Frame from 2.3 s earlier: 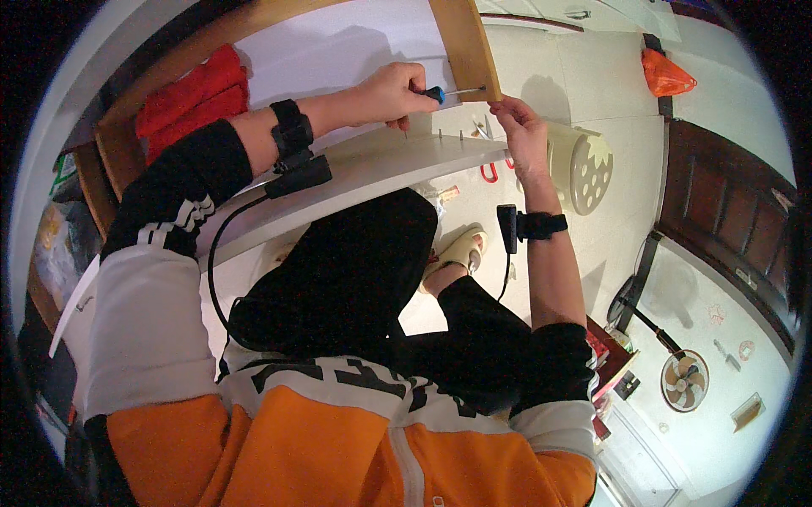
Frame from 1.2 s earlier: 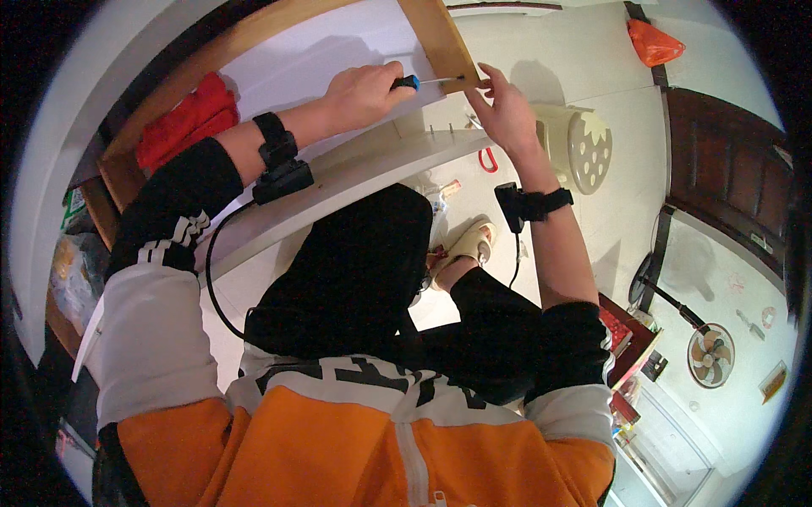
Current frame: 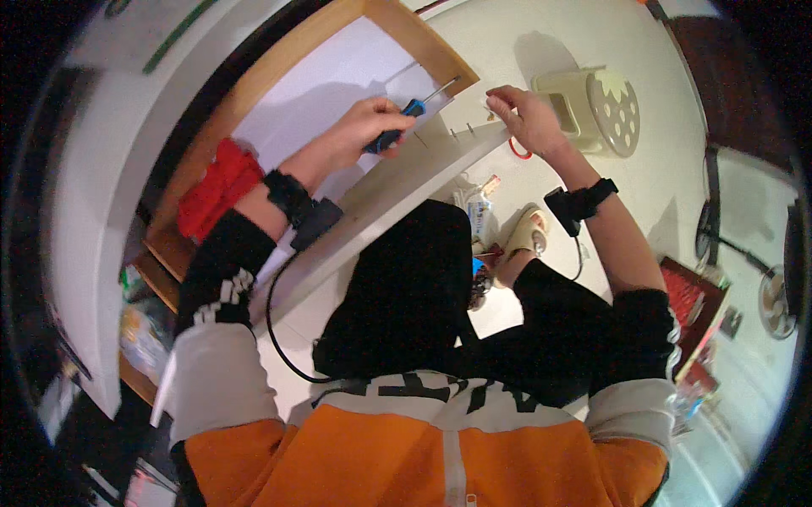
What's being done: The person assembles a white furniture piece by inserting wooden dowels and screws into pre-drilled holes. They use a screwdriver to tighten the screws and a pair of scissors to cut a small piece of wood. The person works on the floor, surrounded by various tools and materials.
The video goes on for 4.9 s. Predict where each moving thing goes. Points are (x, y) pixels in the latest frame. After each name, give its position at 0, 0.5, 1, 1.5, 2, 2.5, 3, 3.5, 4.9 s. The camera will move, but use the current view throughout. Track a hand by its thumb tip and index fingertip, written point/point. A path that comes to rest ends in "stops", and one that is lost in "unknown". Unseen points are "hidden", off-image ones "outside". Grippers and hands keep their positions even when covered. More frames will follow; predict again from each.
blue and black screwdriver: (414, 109) (406, 110) (390, 110) (402, 111) (409, 112) (411, 109) (417, 109) (424, 115) (417, 112)
left hand: (413, 118)/(405, 122) (398, 115)/(400, 125) (389, 120)/(379, 117) (403, 121)/(393, 126) (401, 107)/(413, 127) (418, 114)/(410, 124) (423, 101)/(424, 124) (426, 107)/(425, 124) (415, 107)/(422, 128)
right hand: (491, 99)/(493, 93) (473, 88)/(455, 78) (466, 91)/(453, 84) (473, 96)/(458, 85) (474, 104)/(461, 86) (481, 102)/(470, 84) (477, 94)/(471, 81) stops

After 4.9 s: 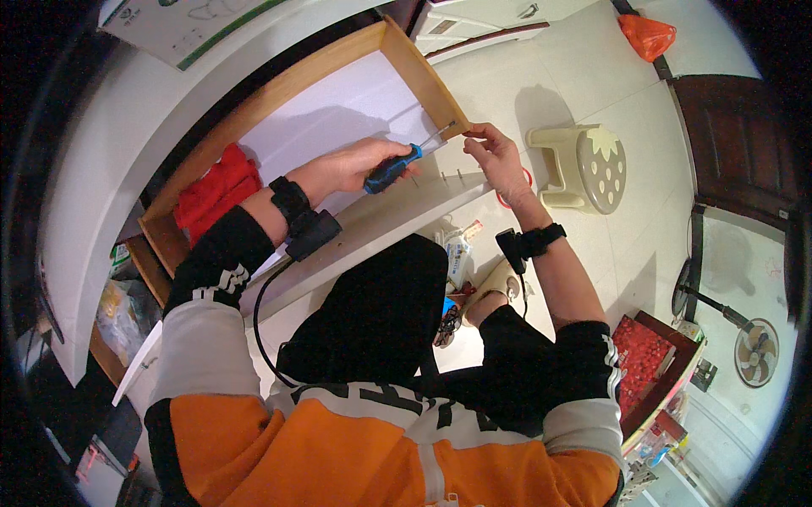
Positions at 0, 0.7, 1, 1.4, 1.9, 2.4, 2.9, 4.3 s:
left hand: (411, 147)/(414, 168) (413, 146)/(415, 167) (413, 155)/(400, 152) (415, 150)/(411, 165) (414, 147)/(412, 166) (409, 144)/(401, 151) (412, 146)/(400, 156) (410, 149)/(409, 156)
right hand: (465, 143)/(464, 131) (466, 145)/(466, 131) (466, 145)/(465, 130) (465, 146)/(465, 131) (466, 145)/(464, 131) (466, 146)/(464, 130) (467, 144)/(465, 130) (385, 179)/(397, 182)

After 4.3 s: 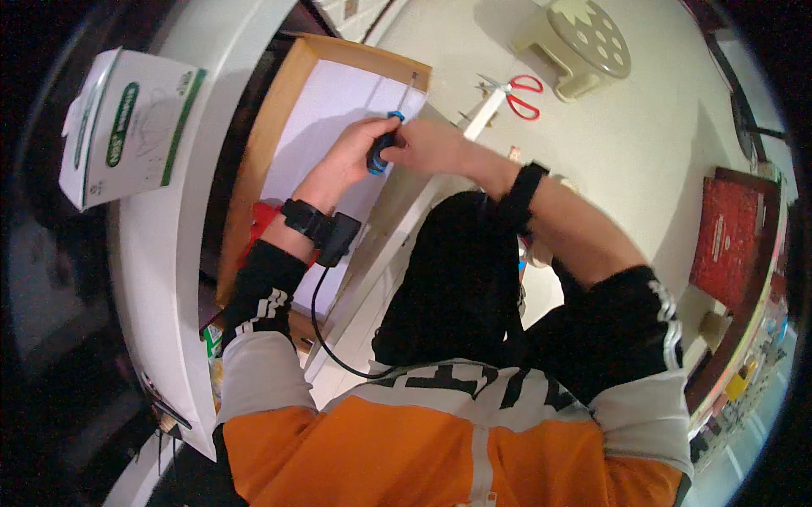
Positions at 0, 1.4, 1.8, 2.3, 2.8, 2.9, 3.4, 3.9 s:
left hand: (395, 120)/(399, 126) (382, 114)/(390, 122) (386, 120)/(397, 126) (385, 116)/(398, 121) (391, 131)/(391, 142) (395, 132)/(393, 143) (400, 130)/(398, 140) (401, 130)/(399, 139)
right hand: (387, 157)/(403, 153) (368, 141)/(370, 150) (369, 139)/(373, 145) (370, 134)/(371, 143) (434, 63)/(433, 57) (434, 65)/(431, 60) (437, 70)/(431, 66) (439, 74)/(434, 68)

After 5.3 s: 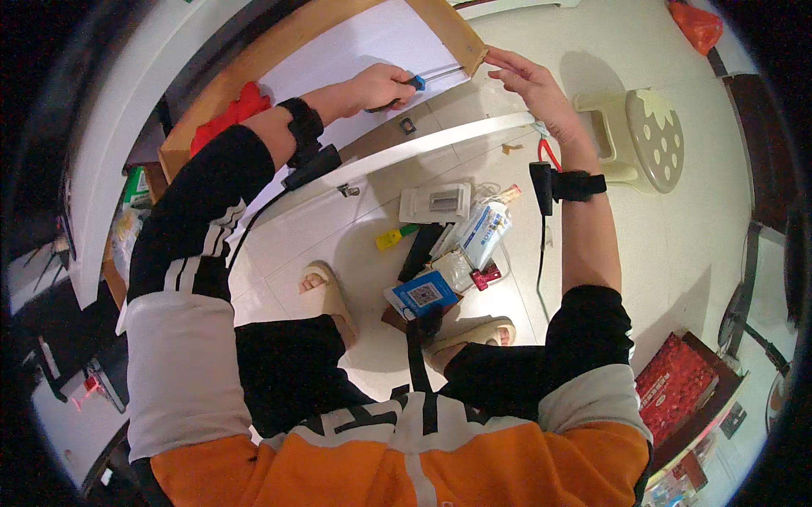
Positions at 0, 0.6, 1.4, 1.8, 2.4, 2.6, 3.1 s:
left hand: (413, 93)/(407, 101) (415, 89)/(409, 98) (421, 89)/(413, 81) (420, 90)/(414, 92) (427, 94)/(427, 106) (423, 95)/(421, 99) (413, 88)/(410, 80)

